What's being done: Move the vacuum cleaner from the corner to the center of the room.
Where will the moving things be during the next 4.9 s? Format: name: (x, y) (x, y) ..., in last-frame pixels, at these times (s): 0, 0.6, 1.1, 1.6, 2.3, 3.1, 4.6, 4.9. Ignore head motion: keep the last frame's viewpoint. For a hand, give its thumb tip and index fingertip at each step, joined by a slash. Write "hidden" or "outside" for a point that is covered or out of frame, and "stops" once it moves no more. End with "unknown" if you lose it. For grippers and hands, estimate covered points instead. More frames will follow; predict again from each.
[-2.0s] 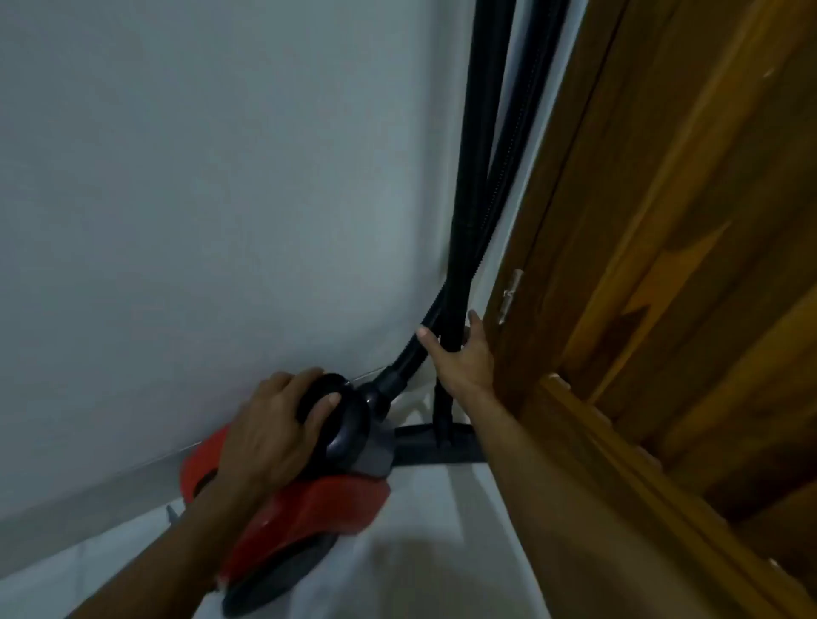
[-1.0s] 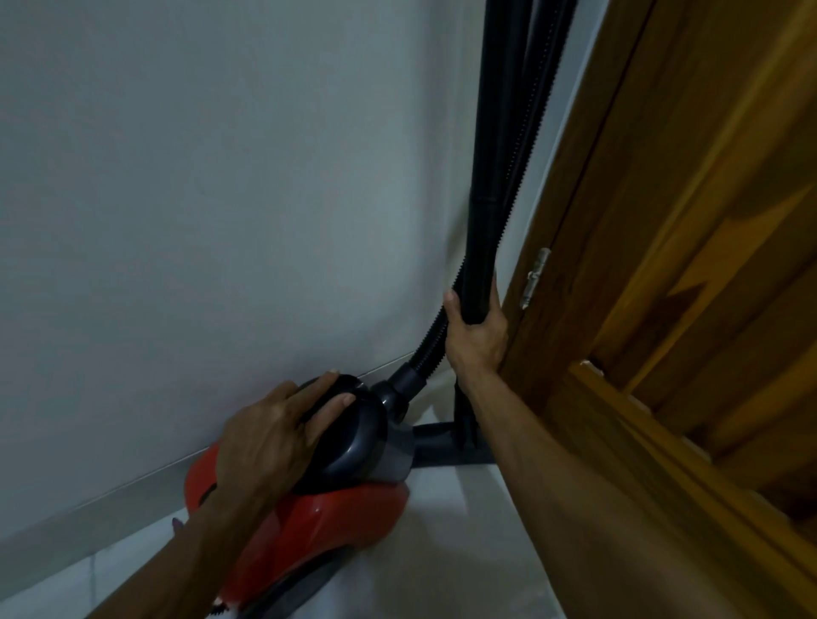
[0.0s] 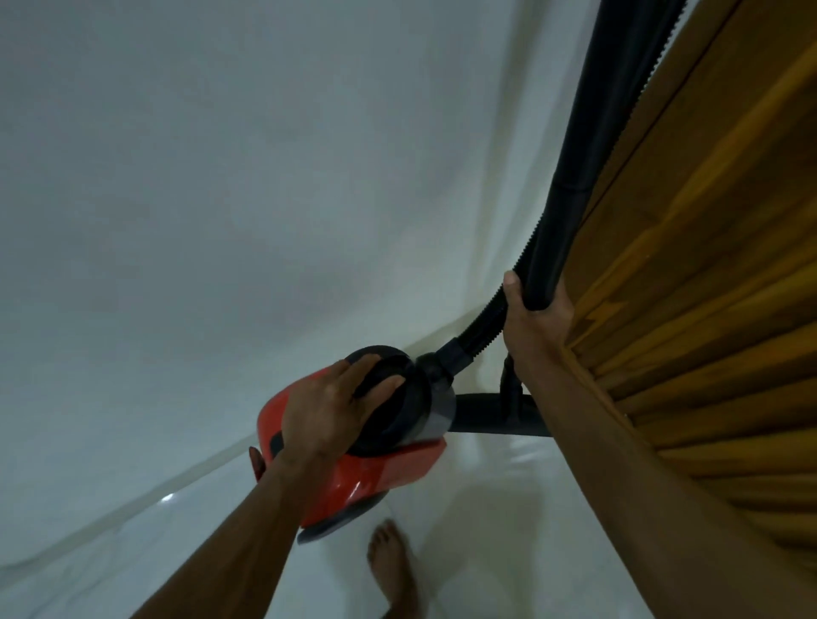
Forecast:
red and black vacuum cleaner canister: (357, 440) outside outside hidden outside outside outside outside
black vacuum wand with floor nozzle: (571, 186) outside hidden hidden outside outside outside outside
left hand: (396, 380)/(380, 356) outside unknown
right hand: (509, 270)/(546, 256) outside/(768, 547) unknown

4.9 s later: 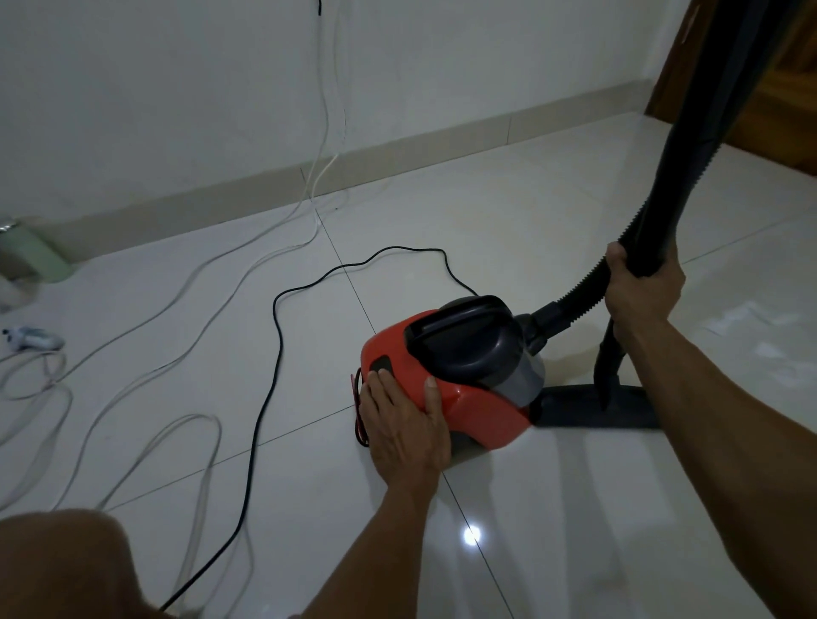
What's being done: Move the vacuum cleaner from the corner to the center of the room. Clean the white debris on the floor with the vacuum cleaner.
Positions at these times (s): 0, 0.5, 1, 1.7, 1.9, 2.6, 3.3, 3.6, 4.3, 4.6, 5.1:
red and black vacuum cleaner canister: (449, 375) (449, 376) (431, 383) stops
black vacuum wand with floor nozzle: (684, 153) (683, 160) (661, 178) (565, 206) (551, 233) (579, 247) (509, 230) (465, 244) (556, 230) (648, 213) (710, 167)
left hand: (430, 381)/(380, 370) (429, 382)/(378, 367) (551, 258)/(525, 216) (564, 204)/(549, 143) (549, 224)/(531, 181) (578, 162)/(540, 193) (520, 129)/(512, 168) (453, 161)/(456, 188) (577, 160)/(573, 182) (692, 140)/(686, 163) (767, 100)/(746, 125)
right hand: (617, 243)/(660, 223) (615, 244)/(661, 224) (602, 262)/(650, 232) (571, 295)/(600, 268) (574, 304)/(606, 261) (626, 256)/(637, 301) (590, 247)/(603, 280) (547, 249)/(581, 283) (599, 233)/(615, 260) (681, 225)/(696, 247) (728, 180)/(739, 201)

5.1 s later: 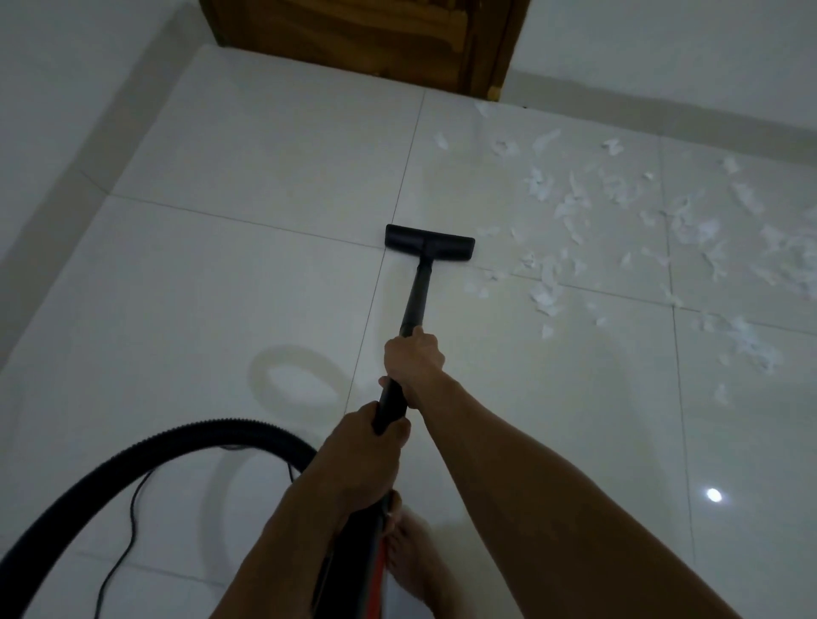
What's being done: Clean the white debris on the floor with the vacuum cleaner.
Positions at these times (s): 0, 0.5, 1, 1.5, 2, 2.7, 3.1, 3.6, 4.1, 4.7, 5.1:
black vacuum wand with floor nozzle: (392, 406) (386, 282) (400, 183) (417, 128) (448, 124) (480, 154) (478, 193) (489, 250) (520, 337) (513, 446) (485, 542)
left hand: (406, 416)/(405, 431) (393, 270)/(386, 277) (408, 149)/(400, 145) (427, 89)/(420, 87) (459, 86)/(454, 88) (496, 116)/(485, 114) (493, 159)/(483, 153) (509, 223)/(496, 216) (553, 328)/(536, 313) (553, 463)/(535, 434) (516, 600)/(501, 567)
right hand: (398, 351)/(410, 337) (395, 244)/(407, 241) (407, 161)/(416, 159) (422, 110)/(435, 111) (454, 104)/(466, 106) (485, 131)/(492, 136) (480, 167)/(486, 171) (486, 216)/(492, 217) (512, 287)/(518, 286) (503, 371)/(509, 362) (481, 448)/(489, 435)

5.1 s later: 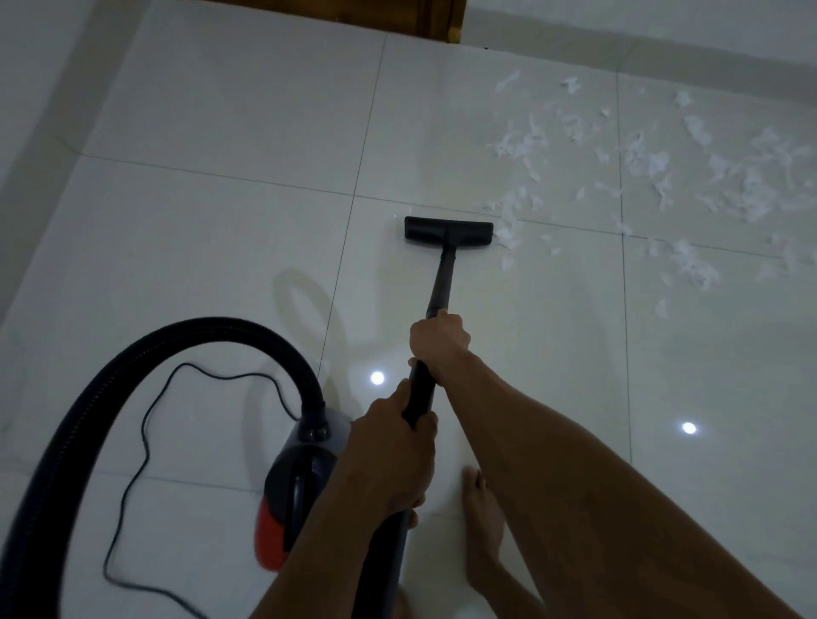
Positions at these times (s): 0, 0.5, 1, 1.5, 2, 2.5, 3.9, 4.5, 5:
black vacuum wand with floor nozzle: (421, 391) (418, 490) (497, 464) (527, 348) (526, 274) (515, 206) (533, 80) (567, 93) (571, 120)
left hand: (429, 404)/(424, 392) (424, 526)/(425, 498) (520, 485)/(506, 478) (560, 343)/(539, 332) (553, 255)/(531, 248) (537, 179)/(517, 176) (553, 51)/(542, 51) (589, 67)/(570, 68) (594, 92)/(572, 93)
right hand: (424, 333)/(434, 326) (425, 409)/(438, 392) (502, 394)/(505, 403) (520, 294)/(523, 305) (523, 233)/(524, 246) (514, 171)/(516, 188) (535, 58)/(539, 66) (571, 72)/(573, 82) (575, 96)/(579, 105)

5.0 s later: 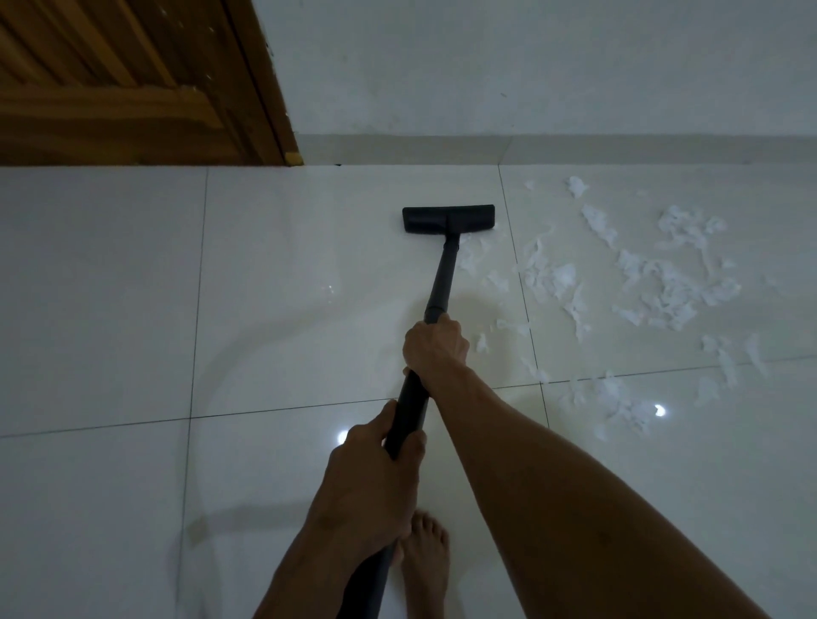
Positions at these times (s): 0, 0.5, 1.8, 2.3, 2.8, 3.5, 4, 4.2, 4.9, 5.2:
black vacuum wand with floor nozzle: (411, 406) (429, 473) outside outside outside outside outside outside outside (565, 536)
left hand: (417, 425)/(396, 393) (442, 509)/(417, 471) outside outside outside outside outside outside outside (610, 589)/(569, 530)
right hand: (420, 332)/(432, 326) (436, 387)/(443, 381) outside/(524, 598) outside outside outside outside outside (564, 514)/(564, 493) (550, 436)/(551, 419)

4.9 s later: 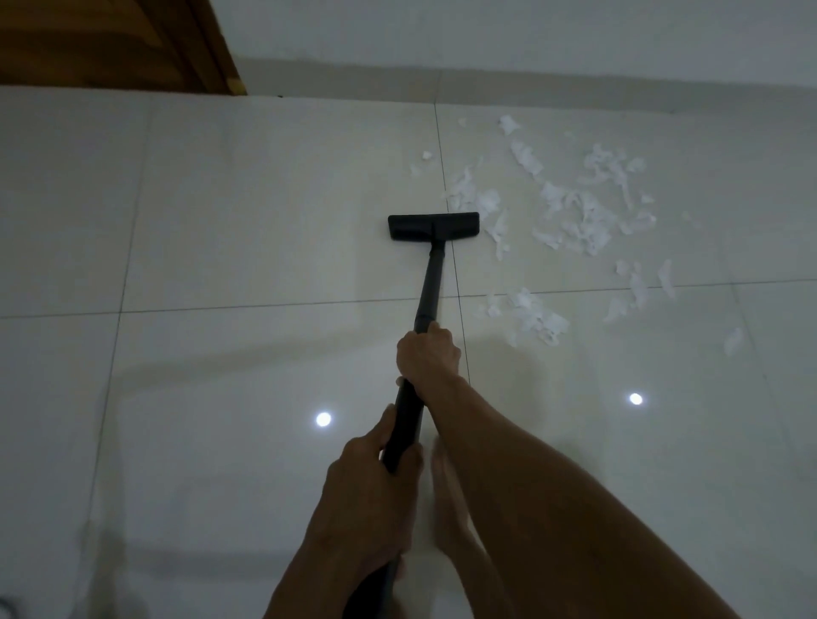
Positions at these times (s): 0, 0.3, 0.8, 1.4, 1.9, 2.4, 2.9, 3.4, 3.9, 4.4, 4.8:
black vacuum wand with floor nozzle: (407, 416) (403, 341) (407, 234) (418, 173) (440, 169) (470, 198) (490, 251) (498, 339) (515, 440) (563, 571) outside
left hand: (418, 436)/(399, 397) (410, 349)/(392, 318) (416, 221)/(399, 201) (429, 155)/(410, 141) (451, 143)/(437, 130) (486, 171)/(468, 158) (516, 237)/(490, 221) (526, 345)/(502, 314) (549, 473)/(528, 426) outside/(583, 573) outside
right hand: (417, 340)/(426, 333) (411, 278)/(421, 272) (411, 187)/(422, 186) (426, 132)/(435, 135) (447, 134)/(456, 138) (471, 162)/(479, 164) (491, 203)/(497, 204) (498, 278)/(506, 275) (510, 362)/(518, 352) (543, 465)/(544, 448) (558, 550)/(559, 521)

